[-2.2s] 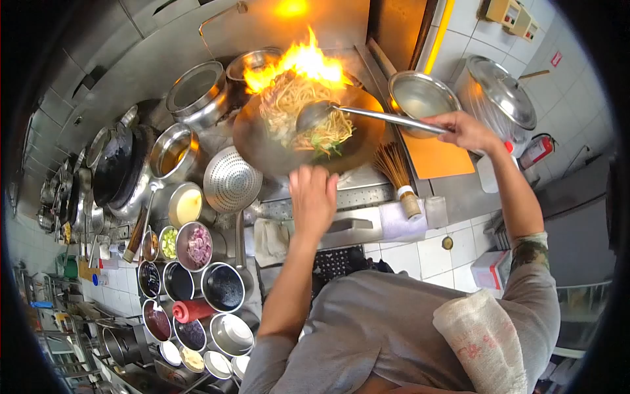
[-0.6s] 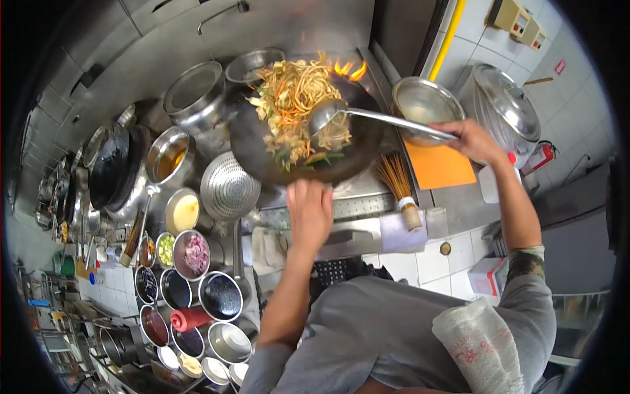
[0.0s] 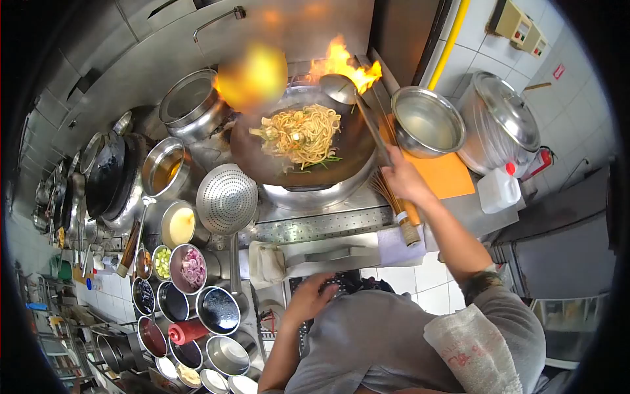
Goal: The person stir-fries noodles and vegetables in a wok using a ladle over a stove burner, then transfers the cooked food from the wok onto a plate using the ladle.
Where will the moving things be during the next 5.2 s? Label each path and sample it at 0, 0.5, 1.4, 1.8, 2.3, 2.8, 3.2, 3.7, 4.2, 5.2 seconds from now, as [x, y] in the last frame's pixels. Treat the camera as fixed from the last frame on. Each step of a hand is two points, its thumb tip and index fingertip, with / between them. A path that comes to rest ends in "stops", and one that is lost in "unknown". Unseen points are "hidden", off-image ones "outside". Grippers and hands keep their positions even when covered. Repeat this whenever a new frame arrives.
black wok: [305, 136] [305, 136] [305, 136] [305, 143] [309, 153] [308, 145] [308, 142] [305, 133] stops
long steel ladle with wooden handle: [372, 128] [350, 119] [338, 138] [372, 136] [376, 139] [379, 143] [380, 143] [368, 138] [372, 137] [377, 146]
stir-fried noodles and vegetables: [301, 135] [301, 135] [299, 141] [306, 145] [300, 127] [295, 134] [300, 121] [299, 118] [298, 114] [297, 140]
left hand: [336, 288]/[332, 276] [335, 252]/[336, 254] [349, 285]/[344, 283] [337, 200]/[325, 199] [343, 212]/[332, 213] [341, 205]/[330, 205] [334, 218]/[325, 218] [336, 221]/[328, 221] [334, 220]/[326, 218] [334, 195]/[325, 192]
right hand: [385, 168]/[388, 147] [379, 165]/[380, 140] [371, 162]/[356, 138] [443, 160]/[418, 141] [441, 158]/[420, 141] [444, 168]/[424, 149] [447, 167]/[431, 149] [425, 161]/[407, 145] [431, 165]/[413, 145] [437, 162]/[421, 146]

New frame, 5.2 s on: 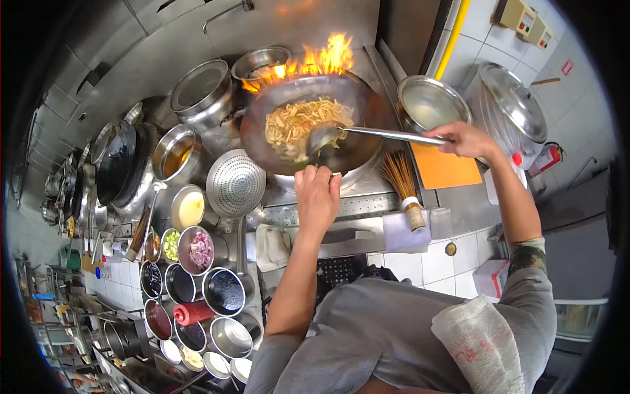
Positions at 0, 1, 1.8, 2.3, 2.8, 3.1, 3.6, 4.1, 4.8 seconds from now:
long steel ladle with wooden handle: [382, 133] [383, 121] [373, 134] [375, 127] [356, 132] [338, 119] [376, 133] [381, 133] [384, 121]
stir-fried noodles and vegetables: [303, 126] [308, 129] [319, 123] [319, 123] [321, 118] [316, 121] [318, 128] [310, 127] [303, 102]
left hand: [339, 178]/[330, 175] [340, 176]/[331, 176] [337, 170]/[329, 172] [340, 168]/[333, 168] [341, 170]/[332, 168] [341, 170]/[332, 170] [352, 173]/[344, 176] [347, 178]/[340, 179] [347, 216]/[339, 216]
right hand: [441, 149]/[425, 133] [437, 166]/[426, 146] [402, 179]/[400, 156] [420, 170]/[412, 149] [408, 154]/[394, 136] [386, 134]/[369, 119] [437, 150]/[420, 135] [439, 149]/[420, 133] [444, 147]/[432, 128]

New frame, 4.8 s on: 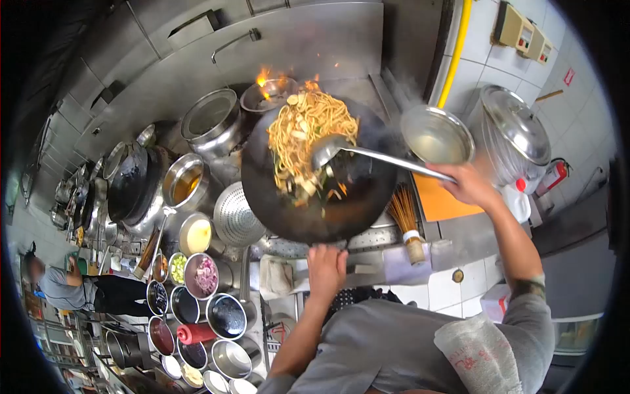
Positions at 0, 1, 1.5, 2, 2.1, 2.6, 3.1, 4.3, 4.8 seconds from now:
long steel ladle with wooden handle: [382, 158] [304, 247] [268, 339] [265, 345] [263, 348] [318, 222] [370, 162] [368, 157] [370, 162]
stir-fried noodles and vegetables: [306, 136] [316, 164] [316, 164] [316, 164] [316, 164] [316, 164] [316, 164] [309, 144] [309, 143]
left hand: [344, 250]/[337, 250] [331, 321]/[319, 310] [311, 365]/[302, 359] [312, 370]/[304, 364] [310, 370]/[302, 364] [315, 350]/[308, 343] [336, 290]/[330, 278] [337, 252]/[333, 251] [338, 254]/[334, 250]
right hand: [442, 181]/[429, 163] [373, 278]/[352, 255] [313, 358]/[295, 338] [310, 366]/[294, 347] [314, 365]/[295, 348] [371, 275]/[357, 244] [398, 205]/[390, 184] [434, 184]/[414, 166] [433, 189]/[414, 170]

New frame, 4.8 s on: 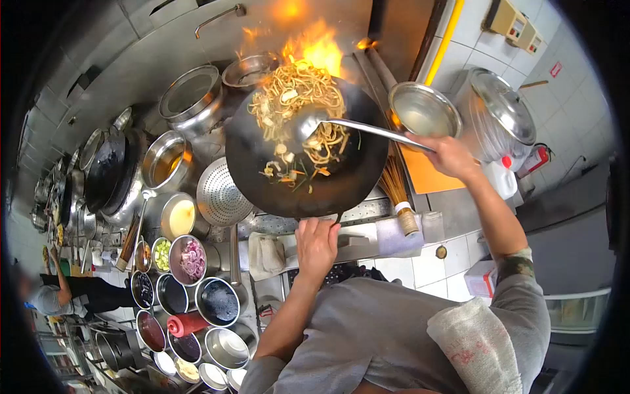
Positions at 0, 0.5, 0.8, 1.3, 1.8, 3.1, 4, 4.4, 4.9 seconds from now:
black wok: [307, 146] [308, 142] [305, 125] stops
long steel ladle with wooden handle: [364, 128] [372, 129] [362, 124] [358, 114] [363, 118] hidden [381, 147] [361, 124] [373, 118]
stir-fried noodles and vegetables: [298, 110] [301, 111] [301, 118] [299, 114] [303, 133] [302, 130] [302, 130] [302, 130] [307, 131]
left hand: [335, 221]/[331, 217] [339, 220]/[335, 218] [335, 204]/[330, 202] [337, 200]/[333, 198] [338, 176]/[331, 166] [356, 393]/[359, 393] [322, 361]/[323, 364] [334, 219]/[311, 202] [342, 170]/[336, 171]
right hand: [427, 155]/[409, 136] [435, 149]/[416, 133] [424, 145]/[406, 129] [423, 133]/[402, 117] [414, 150]/[402, 128] [342, 313]/[341, 309] [359, 247]/[351, 241] [408, 153]/[403, 140] [424, 134]/[407, 119]

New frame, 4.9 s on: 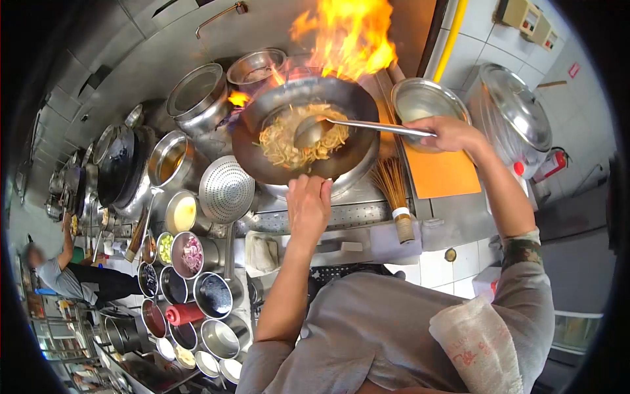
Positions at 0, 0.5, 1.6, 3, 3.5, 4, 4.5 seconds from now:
black wok: [306, 131] [302, 128] [303, 147] [303, 140] [301, 141] [300, 136] [295, 137]
long steel ladle with wooden handle: [366, 125] [357, 129] [359, 127] [362, 119] [364, 126] [378, 141] [367, 138]
stir-fried noodles and vegetables: [302, 136] [293, 129] [287, 104] [289, 107] [285, 105] [290, 133] [280, 133]
left hand: [328, 183]/[322, 184] [319, 195]/[315, 193] [325, 233]/[319, 232] [320, 227]/[315, 225] [318, 219]/[312, 220] [315, 192]/[310, 192] [311, 194]/[304, 192]
right hand: [425, 143]/[406, 125] [418, 149]/[398, 132] [422, 153]/[405, 132] [422, 143]/[405, 124] [428, 152]/[408, 130] [453, 166]/[435, 149] [443, 160]/[423, 145]

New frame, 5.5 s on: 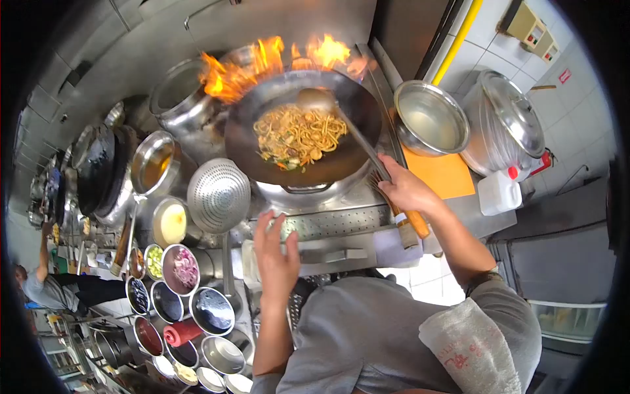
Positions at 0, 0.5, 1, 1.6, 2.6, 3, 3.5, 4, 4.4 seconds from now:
black wok: [303, 129] [303, 129] [307, 141] [302, 146] [304, 156] [302, 134] [300, 140] [300, 149] [326, 141]
long steel ladle with wooden handle: [360, 140] [334, 121] [371, 145] [378, 165] [368, 143] [363, 137] [373, 139] [373, 137] [411, 163]
stir-fried noodles and vegetables: [298, 135] [298, 135] [311, 147] [292, 150] [291, 108] [293, 121] [293, 114] [289, 112] [334, 148]
left hand: [291, 234]/[281, 216] [306, 212]/[296, 196] [336, 197]/[331, 196] [335, 200]/[330, 198] [336, 229]/[330, 227] [331, 218]/[328, 216] [329, 234]/[327, 233] [326, 231]/[323, 228] [326, 202]/[322, 200]
right hand: [383, 182]/[382, 154] [365, 147]/[349, 122] [447, 172]/[423, 152] [459, 188]/[437, 164] [444, 180]/[422, 158] [431, 173]/[410, 150] [440, 178]/[420, 153] [443, 172]/[423, 151] [460, 191]/[437, 167]

